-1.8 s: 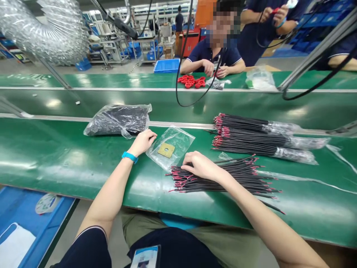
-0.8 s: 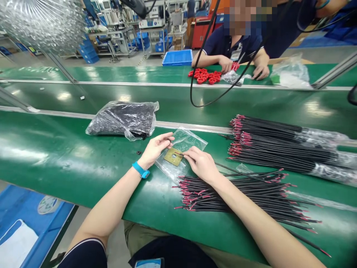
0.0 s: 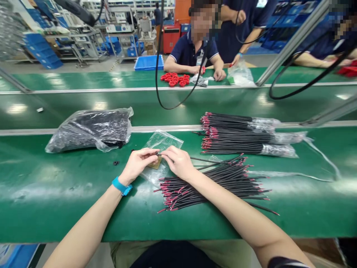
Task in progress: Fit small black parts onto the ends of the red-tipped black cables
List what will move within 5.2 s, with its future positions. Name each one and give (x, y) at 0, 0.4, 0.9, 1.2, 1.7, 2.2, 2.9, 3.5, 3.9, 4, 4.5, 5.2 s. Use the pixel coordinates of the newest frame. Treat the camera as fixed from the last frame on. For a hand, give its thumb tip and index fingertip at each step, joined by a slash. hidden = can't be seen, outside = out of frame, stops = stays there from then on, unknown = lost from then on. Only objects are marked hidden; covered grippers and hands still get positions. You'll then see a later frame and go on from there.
black cable with a pre-fitted black end part: hidden hidden hidden hidden hidden hidden (227, 135) (194, 141) (193, 139) (194, 140) (192, 144) (191, 145)
right hand: (163, 156)/(160, 156) (161, 158)/(160, 163) (162, 157)/(160, 161) (161, 157)/(162, 165) (161, 158)/(160, 163) (176, 139)/(176, 141) (196, 131)/(194, 131) (161, 151)/(161, 151) (162, 150)/(159, 146) stops

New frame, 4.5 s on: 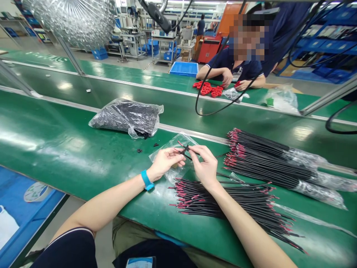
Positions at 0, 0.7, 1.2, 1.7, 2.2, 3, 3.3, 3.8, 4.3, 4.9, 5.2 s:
red-tipped black cable: (221, 175) (220, 175) (222, 175) (218, 174) (216, 175) (219, 167) (222, 165) stops
black cable with a pre-fitted black end part: (222, 155) (221, 155) (223, 156) (213, 136) (216, 131) stops
red-tipped black cable: hidden hidden hidden hidden hidden hidden (227, 189) (221, 175) (221, 177) (224, 174) (224, 174)
small black plastic part: (182, 152) (182, 153) (182, 152) (181, 153) (180, 152) (189, 155) stops
small black plastic part: hidden hidden hidden hidden hidden (158, 142) (156, 144) (164, 138) (173, 142) (176, 145) (179, 150)
left hand: (185, 157)/(185, 151) (185, 157)/(185, 152) (185, 156)/(184, 151) (184, 156)/(184, 152) (183, 155)/(183, 152) (160, 141)/(158, 142) (157, 144)/(159, 143) (167, 141)/(167, 137) (174, 145)/(174, 140) (178, 149)/(177, 143) (182, 154)/(182, 149)
right hand: (191, 151)/(187, 149) (191, 152)/(187, 149) (193, 150)/(190, 148) (181, 119)/(178, 119) (181, 126)/(181, 124) (198, 163)/(196, 157) (207, 181)/(210, 181) (184, 161)/(180, 161) (184, 163)/(181, 163) (190, 159)/(186, 157) (192, 159)/(187, 156)

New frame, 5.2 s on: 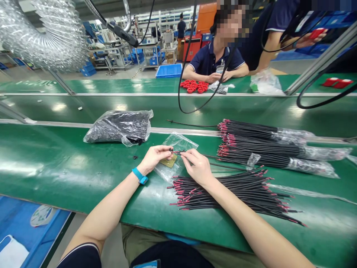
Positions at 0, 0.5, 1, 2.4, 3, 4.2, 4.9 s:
red-tipped black cable: (215, 165) (216, 163) (215, 164) (214, 168) (216, 161) (205, 156) (205, 156)
red-tipped black cable: hidden hidden hidden hidden hidden (214, 180) (215, 168)
small black plastic part: (182, 152) (182, 152) (182, 152) (182, 152) (184, 149) (180, 136) (180, 136)
small black plastic part: (171, 150) (172, 151) (171, 151) (178, 159) (182, 152) hidden hidden
small black plastic part: (135, 157) (135, 157) (135, 157) (135, 157) hidden (153, 145) (157, 144)
left hand: (173, 153)/(174, 148) (173, 154)/(173, 150) (173, 155)/(175, 151) (179, 163)/(180, 159) (145, 156)/(142, 152) (157, 144)/(156, 143) (161, 145)/(161, 142)
right hand: (183, 157)/(179, 154) (185, 157)/(181, 155) (185, 157)/(181, 155) (179, 160)/(179, 167) (194, 155)/(193, 152) (192, 170)/(192, 173) (178, 161)/(176, 162)

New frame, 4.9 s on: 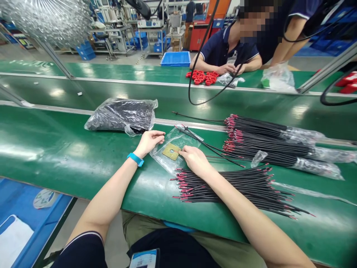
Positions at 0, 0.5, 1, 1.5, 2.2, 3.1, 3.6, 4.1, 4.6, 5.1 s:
small black plastic part: (163, 136) (176, 143) (181, 148) stops
left hand: (167, 137)/(166, 134) (177, 145)/(177, 142) (182, 153)/(181, 149) (180, 150)/(178, 147) (184, 156)/(183, 152) (183, 154)/(182, 150) (183, 154)/(181, 149) (183, 155)/(182, 144) stops
right hand: (182, 154)/(180, 155) (186, 149)/(183, 148) (184, 152)/(181, 152) (183, 150)/(180, 150) (182, 152)/(182, 158) (184, 150)/(182, 156) (183, 150)/(182, 156) (184, 150)/(182, 152) stops

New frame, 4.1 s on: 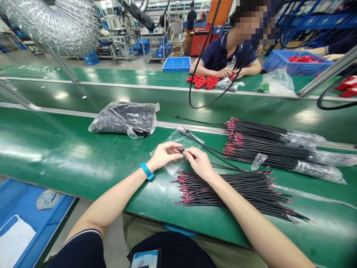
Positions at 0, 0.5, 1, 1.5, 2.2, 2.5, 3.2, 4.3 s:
red-tipped black cable: (220, 167) (220, 167) (220, 166) (220, 167) (218, 154) (215, 152) stops
small black plastic part: (181, 150) (181, 150) (181, 150) (181, 151) (186, 134) hidden hidden hidden
left hand: (183, 157)/(182, 147) (182, 157)/(182, 148) (183, 157)/(182, 148) (182, 156)/(183, 150) (143, 129)/(142, 132) (146, 134)/(142, 125) (145, 132)/(144, 133) (152, 132)/(150, 132)
right hand: (184, 152)/(182, 154) (185, 152)/(182, 152) (185, 153)/(181, 152) (184, 154)/(181, 154) (196, 144)/(197, 133) (195, 170)/(194, 163) (188, 156)/(183, 155) (185, 154)/(183, 155)

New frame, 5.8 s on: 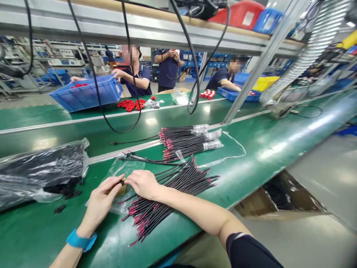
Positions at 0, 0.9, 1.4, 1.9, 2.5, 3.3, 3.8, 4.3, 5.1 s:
red-tipped black cable: (165, 171) (159, 174) (159, 175) (159, 175) (159, 165) (153, 162) stops
small black plastic part: (123, 181) (122, 180) (123, 182) (124, 176) (127, 166) hidden hidden hidden hidden
small black plastic part: hidden hidden hidden hidden hidden (97, 171) (102, 172) (111, 176) (120, 180)
left hand: (123, 183)/(126, 175) (120, 184)/(115, 164) (120, 184)/(114, 164) (105, 185)/(107, 171) (65, 201)/(65, 200) (99, 173)/(101, 167) (104, 174)/(105, 169) (111, 178)/(116, 171) (120, 183)/(123, 178)
right hand: (125, 182)/(129, 182) (126, 180)/(126, 185) (126, 180)/(129, 188) (126, 177)/(127, 178) (129, 167)/(129, 166) (125, 178)/(124, 179) (127, 176)/(124, 177) (126, 176)/(122, 176) (125, 180)/(125, 183)

